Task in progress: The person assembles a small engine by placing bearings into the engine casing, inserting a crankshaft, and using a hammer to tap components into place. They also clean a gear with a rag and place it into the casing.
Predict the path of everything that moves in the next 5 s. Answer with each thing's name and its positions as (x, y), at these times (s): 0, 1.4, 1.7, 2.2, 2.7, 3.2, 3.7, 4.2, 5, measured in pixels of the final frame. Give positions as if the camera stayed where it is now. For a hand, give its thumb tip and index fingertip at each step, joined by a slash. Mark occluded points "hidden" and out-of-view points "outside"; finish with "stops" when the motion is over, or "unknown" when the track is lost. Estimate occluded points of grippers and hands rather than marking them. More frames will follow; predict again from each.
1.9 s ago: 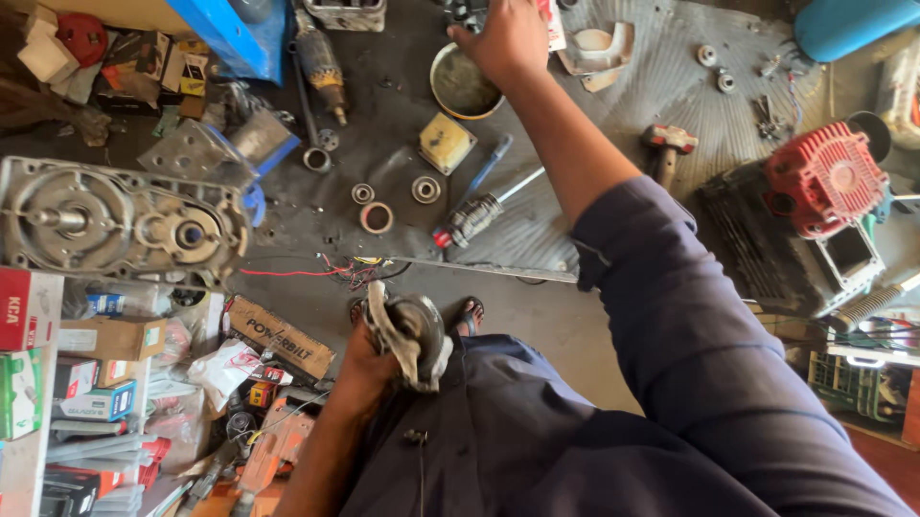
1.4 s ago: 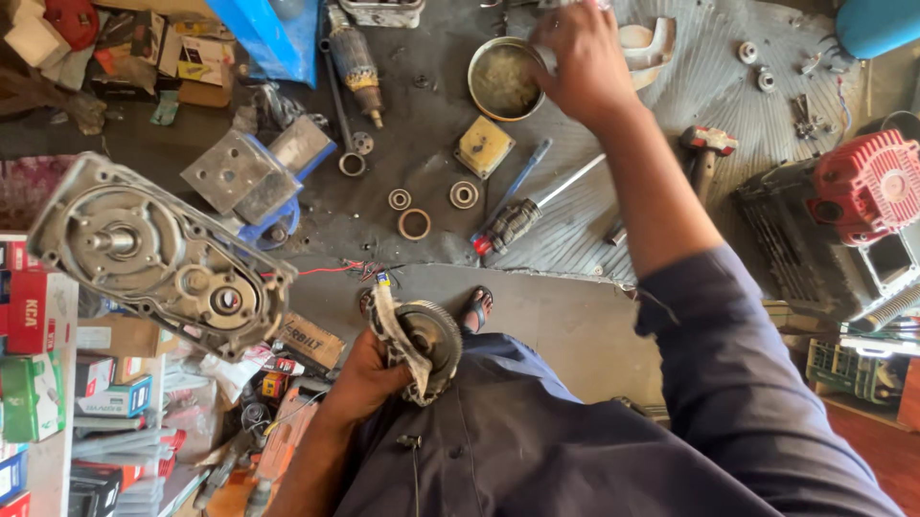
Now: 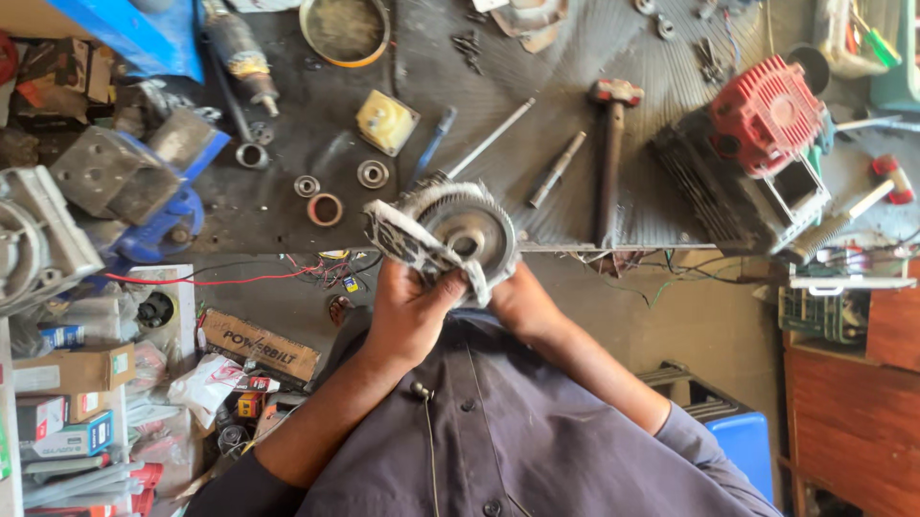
round steel gear: (467, 241) (488, 291) (483, 254) (488, 254) (494, 253) (499, 252) hidden hidden (522, 268)
dirty grey rag: (420, 241) (503, 262) (499, 251) (521, 255) (497, 267) (513, 246) (521, 249) (524, 277) (552, 255)
left hand: (456, 270)/(447, 234) (476, 276)/(463, 272) (458, 238)/(450, 247) (493, 279)/(491, 257) (470, 250)/(453, 250) (481, 267)/(475, 242) (486, 257)/(478, 237) (489, 264)/(471, 253) (490, 249)/(502, 227)
right hand: (466, 269)/(458, 244) (505, 279)/(492, 270) (500, 286)/(488, 270) (511, 272)/(505, 253) (484, 306)/(479, 282) (510, 255)/(505, 255) (523, 252)/(516, 245) (519, 302)/(511, 282) (544, 261)/(568, 212)

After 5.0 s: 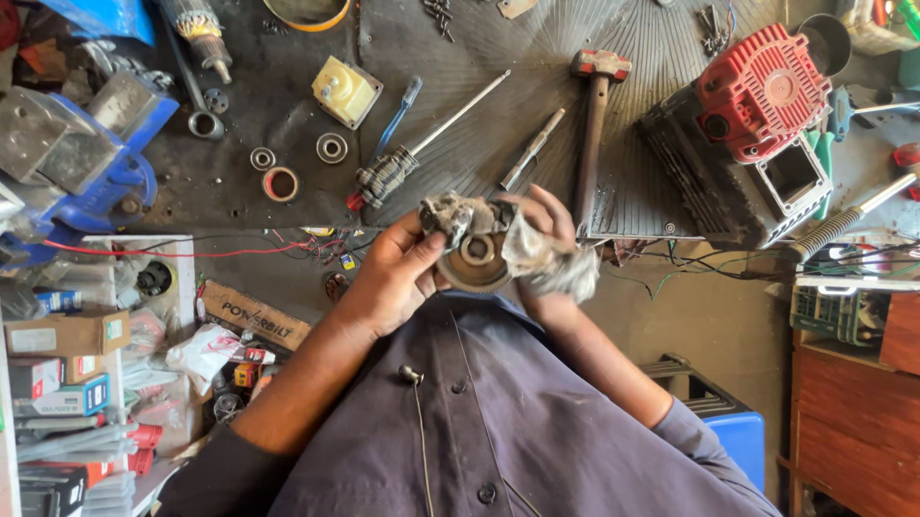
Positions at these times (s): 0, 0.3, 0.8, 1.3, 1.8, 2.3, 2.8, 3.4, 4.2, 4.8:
round steel gear: (477, 254) (455, 260) (459, 205) (338, 246) (37, 333) outside outside outside outside outside
dirty grey rag: (515, 241) (460, 211) (495, 181) (527, 88) (517, 92) stops
left hand: (441, 233)/(460, 209) (457, 240)/(445, 201) (441, 237)/(443, 229) (293, 251)/(309, 255) outside/(5, 314) outside outside outside outside outside
right hand: (502, 247)/(532, 195) (482, 271)/(470, 237) (507, 201)/(494, 191) (538, 130)/(561, 89) (83, 397)/outside outside outside outside outside (35, 258)/(19, 176)

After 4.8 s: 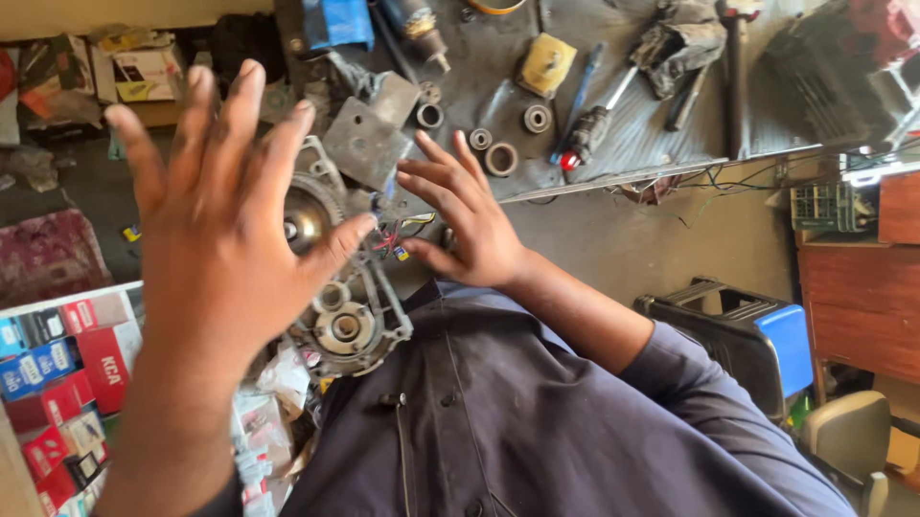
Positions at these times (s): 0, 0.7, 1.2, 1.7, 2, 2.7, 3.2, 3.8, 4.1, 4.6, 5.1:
red-headed hammer: (737, 65) (737, 65) (737, 65) (722, 70) (741, 57) (641, 73) (375, 187) (319, 224) (290, 276) (468, 94) (710, 96)
short steel driver tube: hidden hidden hidden hidden (401, 66) (269, 230) (278, 215) (300, 216) (290, 212) (292, 200) (295, 195)
left hand: (353, 227)/(292, 128) outside unknown
right hand: (405, 246)/(403, 172) (657, 130)/(662, 126) (713, 102)/(752, 56) (714, 93)/(728, 69) (741, 52)/(735, 59) (633, 103)/(644, 67) (441, 246)/(425, 177) (404, 257)/(377, 211) (332, 306)/(301, 239) (438, 220)/(437, 174) (485, 187)/(472, 145)

